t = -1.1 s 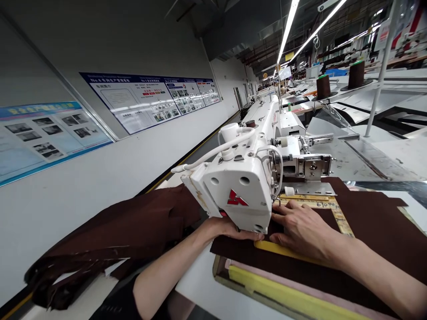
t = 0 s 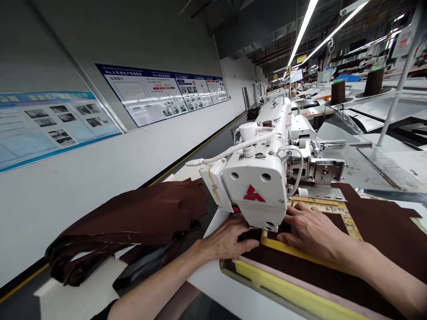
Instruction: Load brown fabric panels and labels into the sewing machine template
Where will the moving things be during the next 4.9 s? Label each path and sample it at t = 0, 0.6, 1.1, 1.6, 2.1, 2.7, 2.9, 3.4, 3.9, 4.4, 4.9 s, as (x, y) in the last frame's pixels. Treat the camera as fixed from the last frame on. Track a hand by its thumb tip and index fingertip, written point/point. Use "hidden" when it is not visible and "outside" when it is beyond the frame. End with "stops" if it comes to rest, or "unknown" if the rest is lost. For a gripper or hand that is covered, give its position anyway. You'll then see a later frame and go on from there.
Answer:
brown fabric panel: (320, 244) (313, 242) (316, 244) (316, 246) (316, 245) (319, 242) (317, 240) (324, 248) (320, 259) (317, 269) (318, 275)
white BIMBA Y LOLA label: hidden hidden hidden hidden hidden hidden hidden hidden hidden (307, 283) (310, 295)
left hand: (258, 244)/(264, 229) (263, 266)/(269, 247) (263, 266)/(269, 247) (263, 265)/(269, 247) (263, 259)/(270, 244) (261, 260)/(269, 244) (259, 261)/(267, 244) (258, 225)/(263, 216) (246, 221)/(245, 219) (230, 225)/(235, 219) (233, 237)/(239, 230)
right hand: (280, 233)/(278, 222) (284, 235)/(283, 225) (284, 234)/(282, 224) (284, 234)/(282, 224) (283, 231)/(283, 222) (282, 230)/(281, 222) (281, 229)/(279, 220) (284, 241)/(276, 222) (282, 257)/(277, 229) (282, 268)/(280, 243) (285, 275)/(277, 246)

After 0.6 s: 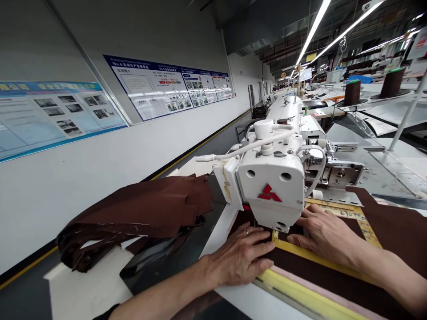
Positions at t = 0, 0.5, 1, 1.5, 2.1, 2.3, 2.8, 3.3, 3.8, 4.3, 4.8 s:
brown fabric panel: (324, 244) (326, 246) (326, 248) (327, 247) (329, 245) (328, 243) (335, 251) (329, 262) (327, 272) (329, 278) (326, 280)
white BIMBA Y LOLA label: hidden hidden hidden hidden hidden hidden hidden hidden (316, 285) (319, 296) (316, 295)
left hand: (271, 265)/(277, 246) (271, 265)/(277, 246) (271, 264)/(277, 247) (271, 258)/(278, 243) (269, 259)/(277, 244) (267, 259)/(275, 244) (266, 224)/(271, 215) (253, 219)/(250, 217) (237, 222)/(241, 217) (241, 234)/(247, 227) (272, 271)/(279, 261)
right hand: (292, 235)/(291, 225) (292, 235)/(289, 225) (292, 235)/(289, 225) (291, 232)/(290, 222) (290, 231)/(289, 222) (289, 229)/(287, 220) (292, 241)/(284, 222) (290, 257)/(285, 229) (290, 268)/(288, 243) (292, 275)/(285, 246) (289, 274)/(285, 248)

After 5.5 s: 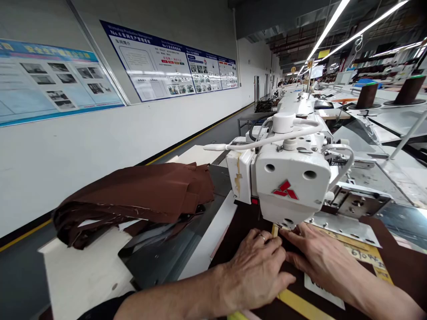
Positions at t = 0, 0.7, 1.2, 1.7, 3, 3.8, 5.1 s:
brown fabric panel: (320, 276) (316, 276) (320, 273) (324, 274) (317, 270) (306, 266) (271, 251)
white BIMBA Y LOLA label: (322, 291) (319, 291) (334, 286) (326, 281) stops
left hand: (296, 281)/(286, 261) (312, 287)/(291, 240) (311, 282)/(302, 255) (318, 294)/(303, 251) (320, 293)/(300, 251) (308, 286)/(293, 254) (295, 279)/(290, 253)
right hand: (293, 250)/(282, 236) (303, 258)/(294, 244) (322, 278)/(313, 252) (339, 297)/(336, 265) unknown

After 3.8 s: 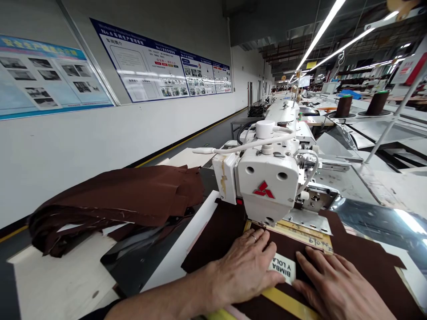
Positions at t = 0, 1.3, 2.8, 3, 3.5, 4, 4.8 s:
brown fabric panel: (287, 262) (256, 250) (239, 246) (240, 247) (238, 246) (238, 250) (238, 244)
left hand: (287, 280)/(276, 251) (276, 274)/(273, 251) (258, 269)/(267, 241) (257, 266)/(267, 240) (256, 272)/(268, 239) (248, 282)/(254, 273) (250, 254)/(260, 243)
right hand: (297, 282)/(299, 256) (282, 267)/(278, 253) unknown

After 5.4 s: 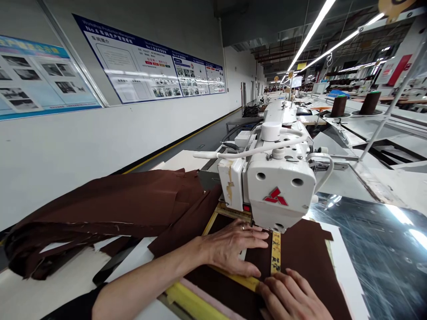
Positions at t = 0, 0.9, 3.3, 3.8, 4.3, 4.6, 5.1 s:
brown fabric panel: (246, 251) (245, 249) (257, 226) (258, 230) (291, 238) (325, 243) (325, 243)
left hand: (261, 279)/(271, 250) (261, 275)/(272, 247) (255, 244)/(265, 230) (222, 221)/(227, 211) (212, 227)/(216, 216) (214, 239)/(220, 225) (234, 231)/(229, 230)

